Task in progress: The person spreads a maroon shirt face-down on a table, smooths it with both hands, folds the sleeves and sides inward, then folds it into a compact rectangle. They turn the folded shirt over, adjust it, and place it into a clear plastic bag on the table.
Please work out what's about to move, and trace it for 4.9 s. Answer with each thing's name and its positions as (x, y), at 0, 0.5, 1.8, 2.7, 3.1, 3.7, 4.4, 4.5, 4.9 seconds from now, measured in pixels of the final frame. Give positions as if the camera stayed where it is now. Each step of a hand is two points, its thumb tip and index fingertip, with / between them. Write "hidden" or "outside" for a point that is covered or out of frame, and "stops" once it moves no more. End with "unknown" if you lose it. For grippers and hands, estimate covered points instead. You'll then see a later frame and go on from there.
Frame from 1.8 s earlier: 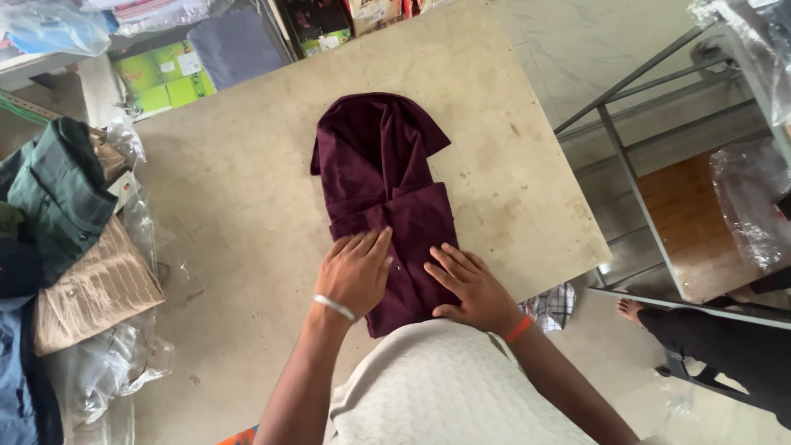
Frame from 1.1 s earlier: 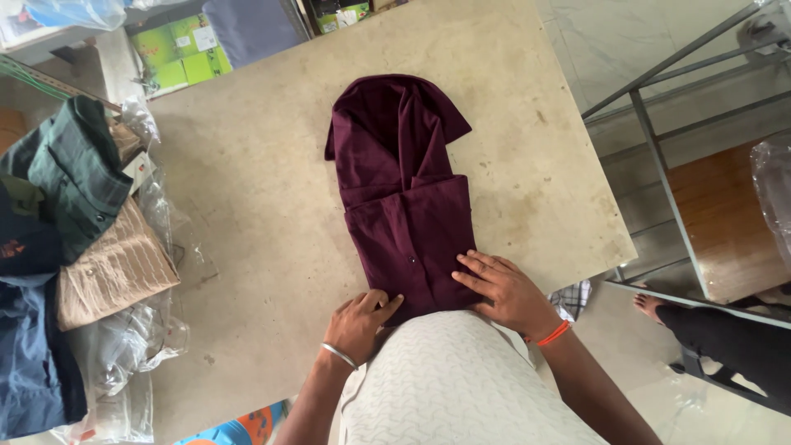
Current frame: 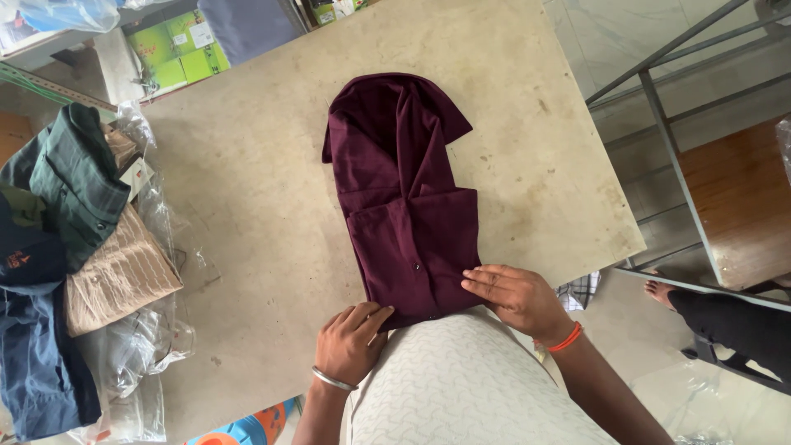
maroon shirt: (405, 200) (406, 201) (411, 212) (390, 203) (389, 200) (398, 219) (402, 234) stops
left hand: (386, 332)/(389, 311) (384, 331)/(390, 312) (369, 281)/(371, 243) (334, 181)/(336, 159) (343, 167)/(327, 143) (387, 191)/(367, 157) (388, 203)/(365, 171) (388, 207)/(365, 175) (382, 210)/(359, 178)
right hand: (486, 296)/(464, 283) (492, 297)/(465, 283) (481, 275)/(474, 243) (430, 161)/(435, 140) (423, 160)/(431, 132) (402, 202)/(398, 161) (406, 212)/(399, 173) (409, 216)/(402, 176) (419, 321)/(394, 257)

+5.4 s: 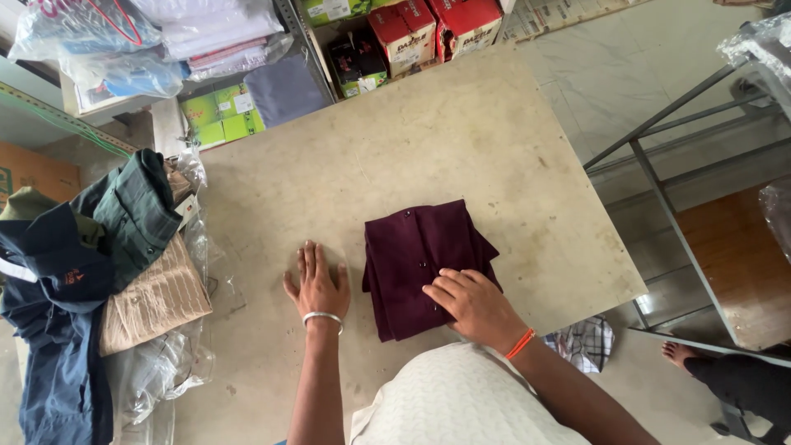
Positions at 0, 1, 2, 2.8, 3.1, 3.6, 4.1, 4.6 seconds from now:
maroon shirt: (426, 268) (478, 228) (447, 254) (448, 250) (447, 251) (450, 254) stops
left hand: (339, 263)/(317, 242) (344, 265)/(319, 245) (408, 245)/(396, 231) (400, 298)/(393, 288) (406, 298)/(402, 290) (405, 298)/(408, 296) (410, 287)/(403, 284) (409, 271)/(400, 256)
right hand: (446, 321)/(424, 285) (523, 247)/(517, 238) (479, 235)/(489, 226) (435, 325)/(439, 294) (424, 326)/(418, 297) (422, 328)/(416, 308) (450, 302)/(446, 294) (483, 283)/(494, 251)

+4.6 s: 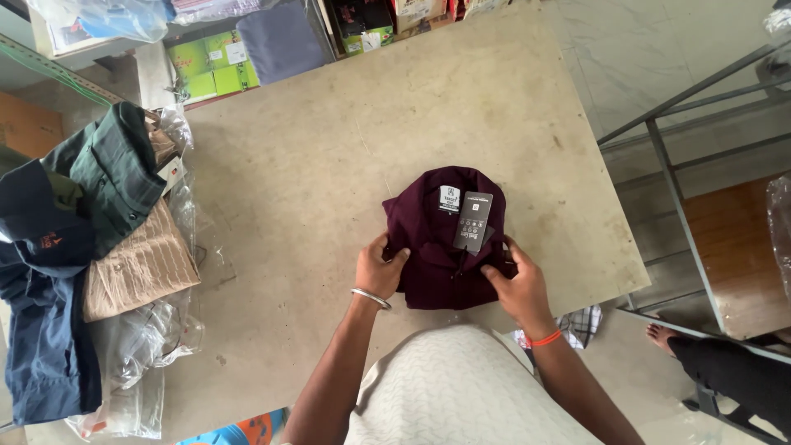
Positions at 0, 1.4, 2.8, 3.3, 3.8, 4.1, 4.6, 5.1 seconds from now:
left hand: (408, 251)/(399, 233) (422, 283)/(409, 271) (431, 244)/(413, 216) (412, 212)/(397, 186) (434, 216)/(414, 197) (418, 217)/(408, 194) (429, 225)/(411, 210) (434, 217)/(424, 211)
right hand: (484, 267)/(498, 236) (474, 256)/(501, 220) (472, 251)/(498, 216) (468, 212)/(486, 206) (475, 208)/(487, 225) (471, 210)/(483, 226) (471, 207)/(498, 226) (468, 212)/(488, 221)

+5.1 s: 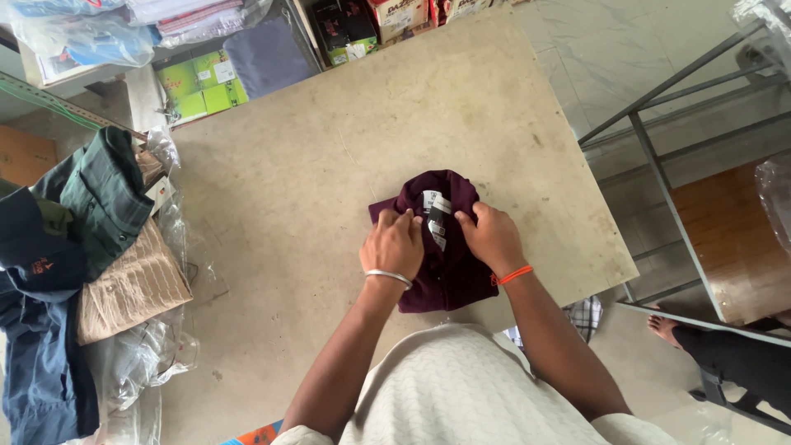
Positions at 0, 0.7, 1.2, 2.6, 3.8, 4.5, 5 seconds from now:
maroon shirt: (440, 242) (431, 227) (421, 208) (446, 219) stops
clear plastic bag: hidden hidden hidden hidden (318, 308) (413, 243) (366, 244)
left hand: (420, 219)/(411, 214) (429, 227)/(419, 193) (418, 215)/(407, 180) (390, 373)/(386, 367) (347, 382)/(362, 363) (348, 330)/(326, 298) outside/(295, 389)
right hand: (454, 212)/(475, 220) (433, 217)/(439, 183) (422, 204)/(425, 172) (478, 290)/(482, 291) (504, 300)/(484, 297) (491, 335)/(475, 313) (443, 295)/(429, 287)

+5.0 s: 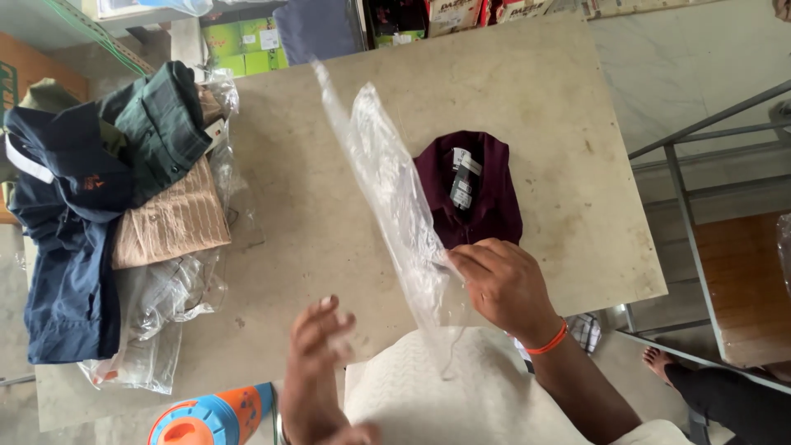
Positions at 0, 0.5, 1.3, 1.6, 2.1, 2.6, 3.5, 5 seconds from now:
maroon shirt: (468, 193) (468, 193) (466, 210) (467, 217) (493, 256) (495, 260) (493, 260) (465, 254)
clear plastic bag: (398, 204) (329, 197) (309, 175) (318, 174) (326, 170) (330, 169) (331, 171) (344, 155)
left hand: (375, 410)/(322, 315) (415, 317)/(373, 249) (365, 254)/(331, 229) (381, 239)/(346, 209) (395, 247)/(360, 218) (384, 246)/(381, 234) (382, 236)/(383, 232) (375, 227)/(377, 220)
right hand: (463, 264)/(451, 254) (453, 247)/(431, 228) (431, 233)/(449, 202) (440, 243)/(451, 216) (487, 295)/(481, 263) (528, 216)/(555, 195) (504, 229)/(522, 201) (458, 221)/(445, 193)

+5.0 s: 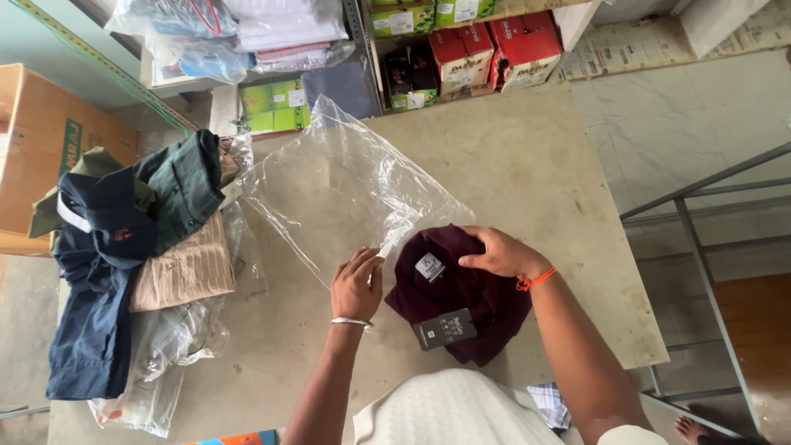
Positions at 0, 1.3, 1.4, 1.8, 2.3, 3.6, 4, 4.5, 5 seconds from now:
maroon shirt: (457, 294) (427, 267) (427, 268) (433, 295) (434, 339) (434, 339) (434, 339) (431, 333) (420, 367)
clear plastic bag: (352, 198) (368, 186) (373, 185) (428, 191) (427, 193) (443, 218) (438, 256) (419, 246) (411, 277)
left hand: (379, 265)/(382, 259) (410, 289)/(410, 270) (408, 287)/(407, 267) (384, 292)/(383, 270) (365, 293)/(361, 266) (358, 315)/(360, 293) (355, 354)/(346, 324) (347, 354)/(354, 331) (309, 366)/(316, 350)
right hand: (459, 261)/(448, 234) (452, 233)/(457, 209) (454, 239)/(462, 212) (477, 294)/(493, 266) (506, 292)/(521, 272) (512, 322)/(509, 315) (510, 359)/(506, 356) (511, 334)/(500, 326) (537, 326)/(520, 314)

